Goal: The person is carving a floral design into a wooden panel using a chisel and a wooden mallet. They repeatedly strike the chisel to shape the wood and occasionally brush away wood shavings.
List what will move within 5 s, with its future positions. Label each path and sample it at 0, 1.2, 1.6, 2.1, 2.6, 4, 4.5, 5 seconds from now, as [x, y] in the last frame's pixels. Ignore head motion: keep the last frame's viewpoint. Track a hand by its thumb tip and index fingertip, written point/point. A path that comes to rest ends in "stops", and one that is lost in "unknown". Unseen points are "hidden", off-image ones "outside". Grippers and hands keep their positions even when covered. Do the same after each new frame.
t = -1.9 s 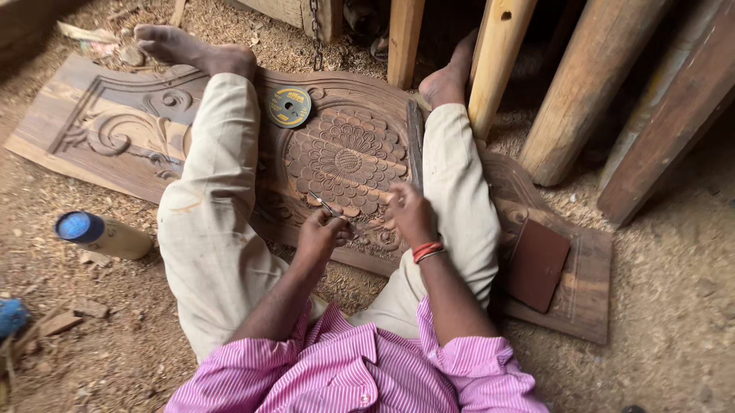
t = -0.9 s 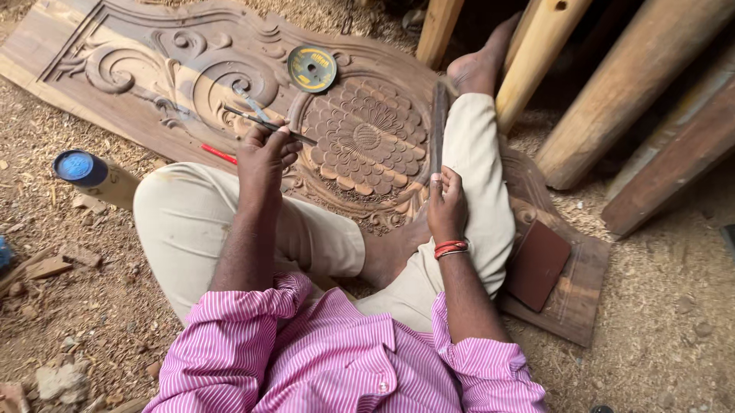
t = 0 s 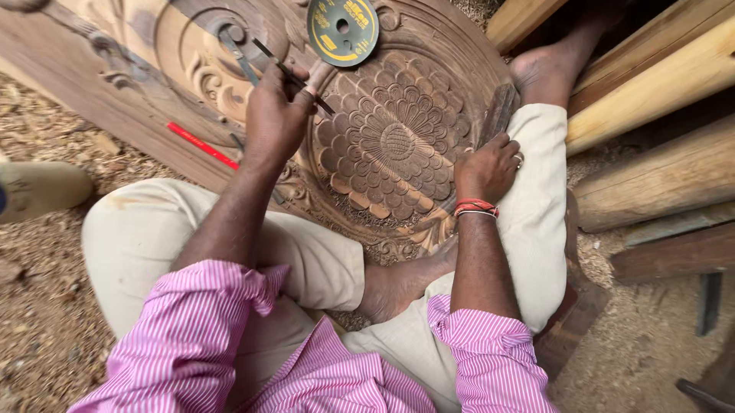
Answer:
thin metal carving chisel: [293, 77] [340, 131] [342, 127] [402, 89] [312, 103] [306, 88] [312, 92] [316, 92]
dark wooden bar mallet: [488, 138] [454, 159] [485, 170] [472, 139] [458, 139] hidden hidden [349, 67]
left hand: [314, 88]/[304, 77] [345, 148]/[339, 136] [345, 139]/[346, 129] [390, 99]/[400, 95] [325, 96]/[317, 95] [314, 98]/[298, 81] [316, 99]/[305, 85] [321, 101]/[308, 87]
right hand: [467, 156]/[500, 146] [447, 165]/[447, 172] [468, 204]/[471, 192] [451, 178]/[460, 170] [435, 174]/[445, 167] unknown

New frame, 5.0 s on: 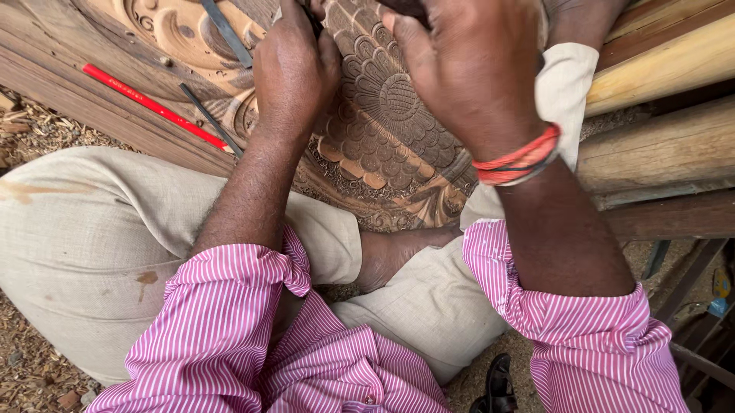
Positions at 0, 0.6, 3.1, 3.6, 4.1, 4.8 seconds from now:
thin metal carving chisel: [311, 18] [353, 51] [281, 79] [297, 96] [297, 108] [297, 127]
dark wooden bar mallet: [402, 6] [450, 55] hidden hidden [317, 108] [445, 130]
left hand: [318, 32]/[301, 10] [356, 50]/[347, 42] [305, 86]/[288, 87] [311, 89]/[297, 96] [311, 89]/[292, 95] [313, 122]/[312, 113]
right hand: [394, 18]/outside [434, 99]/[461, 44] unknown

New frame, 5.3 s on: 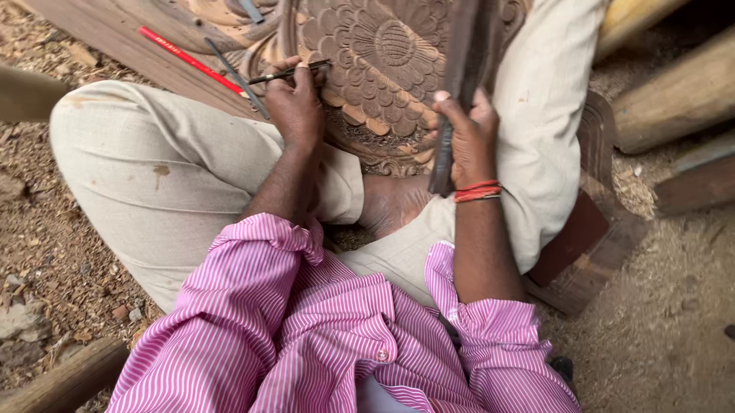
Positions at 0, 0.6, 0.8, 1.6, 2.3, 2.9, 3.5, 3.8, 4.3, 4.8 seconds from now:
thin metal carving chisel: [288, 72] [300, 67] [286, 74] hidden hidden hidden hidden hidden [359, 123] [312, 112]
dark wooden bar mallet: [462, 80] [424, 75] [425, 74] [323, 31] [264, 46] [288, 30] [310, 43] [287, 61] [356, 49] [471, 114]
left hand: [299, 65]/[299, 60] [310, 63]/[314, 55] [299, 63]/[302, 54] [304, 63]/[310, 89] [304, 63]/[308, 84] [310, 62]/[309, 84] [309, 69]/[302, 71] [321, 71]/[306, 77] [377, 118]/[383, 104] [328, 104]/[327, 86]
right hand: [440, 95]/[447, 89] [403, 99]/[413, 80] [405, 96]/[414, 78] [328, 22]/[290, 10] [290, 40]/[254, 18] [306, 33]/[269, 12] [321, 44]/[283, 26] [323, 55]/[284, 31] [395, 97]/[398, 46] [455, 124]/[453, 123]

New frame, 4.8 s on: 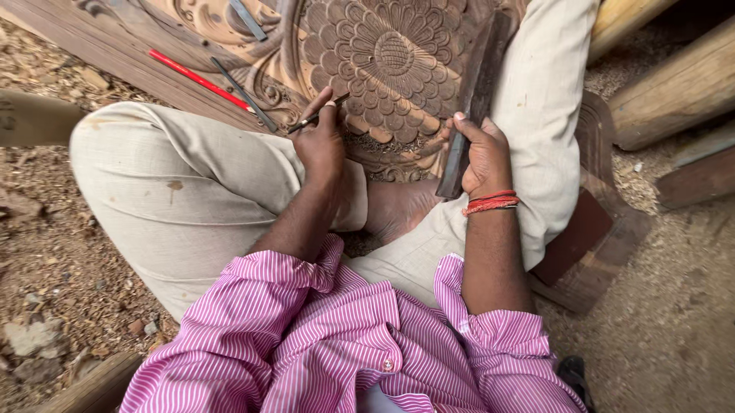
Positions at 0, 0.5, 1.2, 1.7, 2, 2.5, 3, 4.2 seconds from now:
thin metal carving chisel: [318, 112] [316, 106] [296, 110] [353, 147] [414, 202] hidden hidden [341, 139]
dark wooden bar mallet: [474, 103] [477, 97] [494, 102] [503, 101] [536, 86] [532, 54] [379, 190] [366, 207]
left hand: [332, 103]/[330, 87] [327, 99]/[328, 88] [312, 107]/[308, 89] [369, 151]/[366, 143] [431, 211]/[437, 203] [372, 240]/[381, 231] [329, 167]/[342, 155] [330, 148]/[353, 143]
right hand: [459, 114]/[458, 114] [464, 109]/[459, 111] [495, 102]/[469, 108] [502, 111]/[487, 101] [525, 101]/[514, 94] [478, 122]/[536, 95] [412, 189]/[423, 178] [397, 217]/[399, 190]

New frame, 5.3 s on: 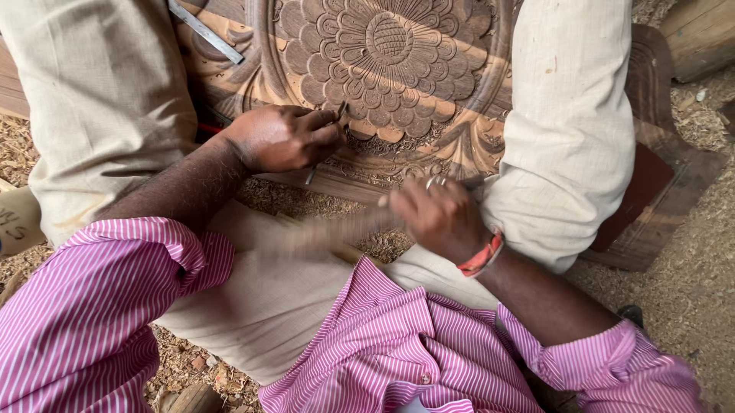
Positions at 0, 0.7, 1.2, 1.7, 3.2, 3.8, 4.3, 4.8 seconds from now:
thin metal carving chisel: [327, 140] [335, 139] [336, 135] [338, 135] [357, 154] [356, 155] [354, 152] [359, 149]
dark wooden bar mallet: [373, 218] [374, 199] [367, 213] [378, 193] [426, 210] [416, 201] [421, 220] [416, 198]
left hand: [323, 151]/[350, 140] [325, 144]/[349, 132] [330, 144]/[353, 132] [330, 138]/[350, 130] [352, 165]/[375, 148] [352, 164]/[370, 146] [350, 160]/[371, 144] [349, 155]/[372, 139]
right hand: [400, 201]/[406, 198] [411, 200]/[410, 200] [412, 198]/[406, 191] [415, 195]/[416, 180] [439, 183]/[452, 187] [432, 180]/[448, 180] [434, 189]/[450, 190] [436, 177]/[453, 178]

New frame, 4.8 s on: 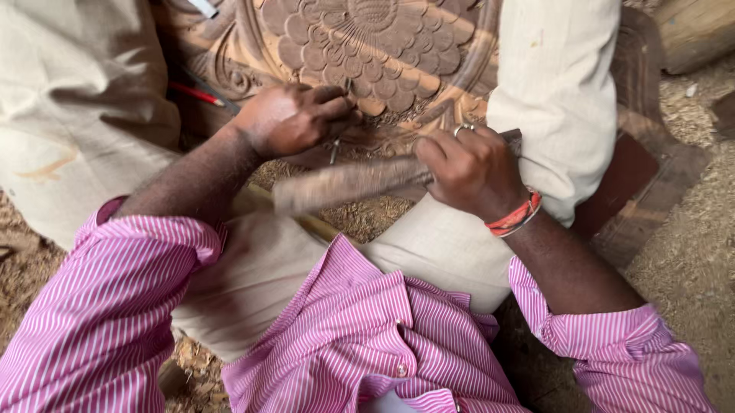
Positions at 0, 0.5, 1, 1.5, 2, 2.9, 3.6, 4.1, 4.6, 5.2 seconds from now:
thin metal carving chisel: [341, 120] [336, 118] [367, 144] [367, 132] [363, 129] [365, 130] [357, 126] [361, 127] [328, 91] [297, 53]
dark wooden bar mallet: [397, 172] [393, 164] [402, 184] [420, 190] [436, 158] [433, 181] [416, 155] [421, 182] [414, 148] [480, 62]
left hand: [330, 127]/[354, 110] [328, 126]/[357, 111] [359, 143]/[381, 127] [362, 138]/[379, 118] [366, 147]/[378, 128] [353, 142]/[354, 133] [357, 138]/[384, 123] [357, 134]/[381, 116] [328, 71]/[333, 69] [317, 62]/[322, 59]
right hand: [418, 151]/[435, 153] [428, 155]/[432, 156] [433, 157]/[432, 161] [442, 164]/[447, 168] [448, 135]/[465, 150] [438, 137]/[462, 150] [440, 127]/[447, 137] [422, 148]/[451, 147] [448, 112]/[461, 125] [467, 63]/[461, 72]

